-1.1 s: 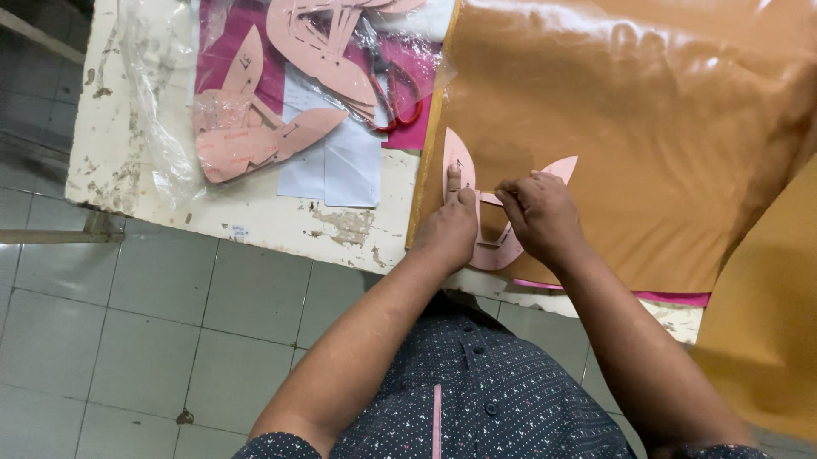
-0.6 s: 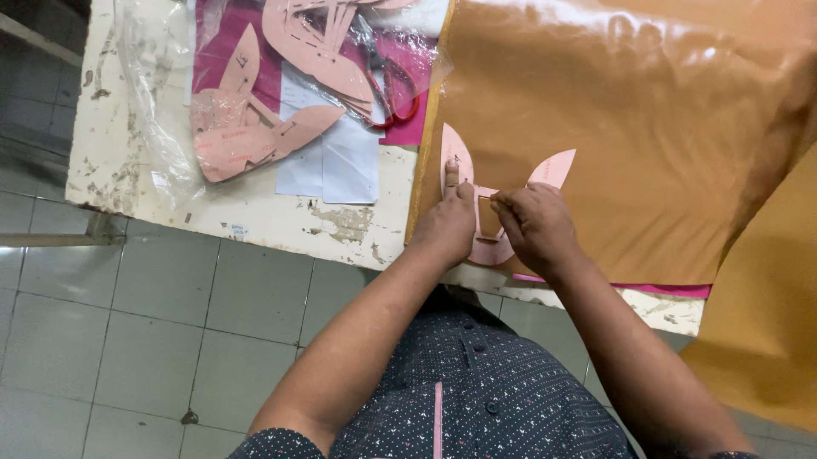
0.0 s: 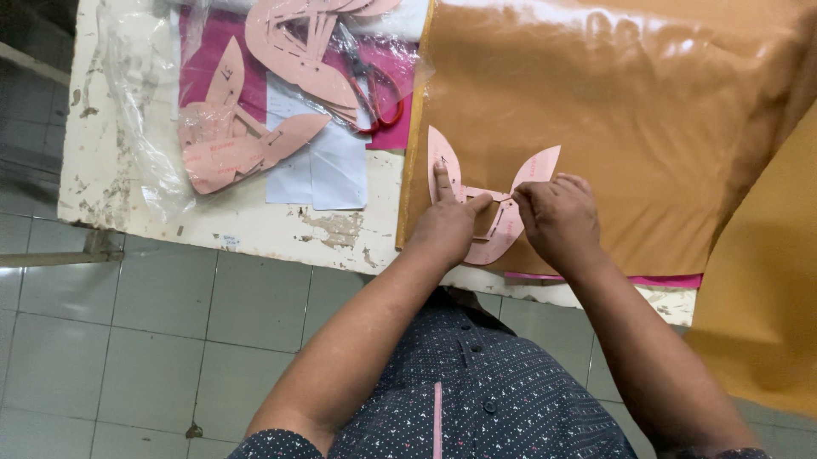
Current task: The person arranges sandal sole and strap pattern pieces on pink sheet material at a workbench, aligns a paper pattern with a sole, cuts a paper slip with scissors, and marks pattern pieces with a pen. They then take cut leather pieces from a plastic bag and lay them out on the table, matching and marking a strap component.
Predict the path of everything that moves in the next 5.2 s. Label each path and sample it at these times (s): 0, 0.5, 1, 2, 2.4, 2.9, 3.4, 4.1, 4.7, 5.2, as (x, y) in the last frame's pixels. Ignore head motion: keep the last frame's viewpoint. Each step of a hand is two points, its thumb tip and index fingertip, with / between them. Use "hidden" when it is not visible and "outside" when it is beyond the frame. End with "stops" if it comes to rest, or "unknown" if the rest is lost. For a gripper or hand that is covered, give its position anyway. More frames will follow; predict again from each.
thin marking pen: (509, 196) (516, 191) (525, 170) (551, 198) (503, 262) (449, 238) (447, 194) (432, 142) (475, 204) (471, 204)
left hand: (459, 218)/(489, 195) (463, 219)/(491, 193) (460, 219)/(490, 193) (460, 220)/(491, 193) (452, 216)/(462, 176) (446, 224)/(455, 185) (483, 231)/(481, 201) (478, 225)/(473, 200) (457, 239)/(455, 187) (459, 235)/(457, 187)
right hand: (514, 197)/(520, 195) (525, 191)/(525, 186) (532, 167)/(535, 166) (552, 202)/(557, 200) (502, 270)/(505, 260) (451, 245)/(449, 235) (460, 205)/(458, 193) (439, 150)/(440, 144) (484, 212)/(483, 204) (477, 211)/(477, 205)

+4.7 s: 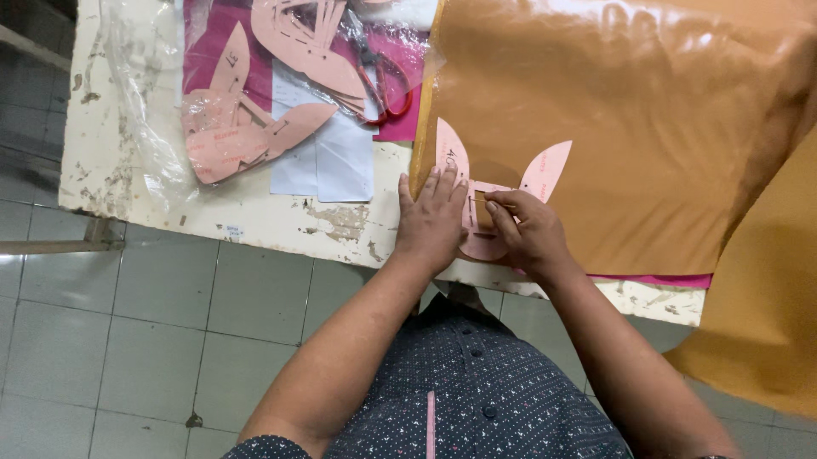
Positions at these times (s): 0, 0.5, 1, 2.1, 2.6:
thin marking pen: (483, 199) (479, 199) (477, 211) (483, 233) (506, 229)
right hand: (492, 207)/(490, 199) (485, 206)/(485, 199) (481, 218)/(483, 214) (490, 237)/(491, 233) (511, 230)/(515, 226)

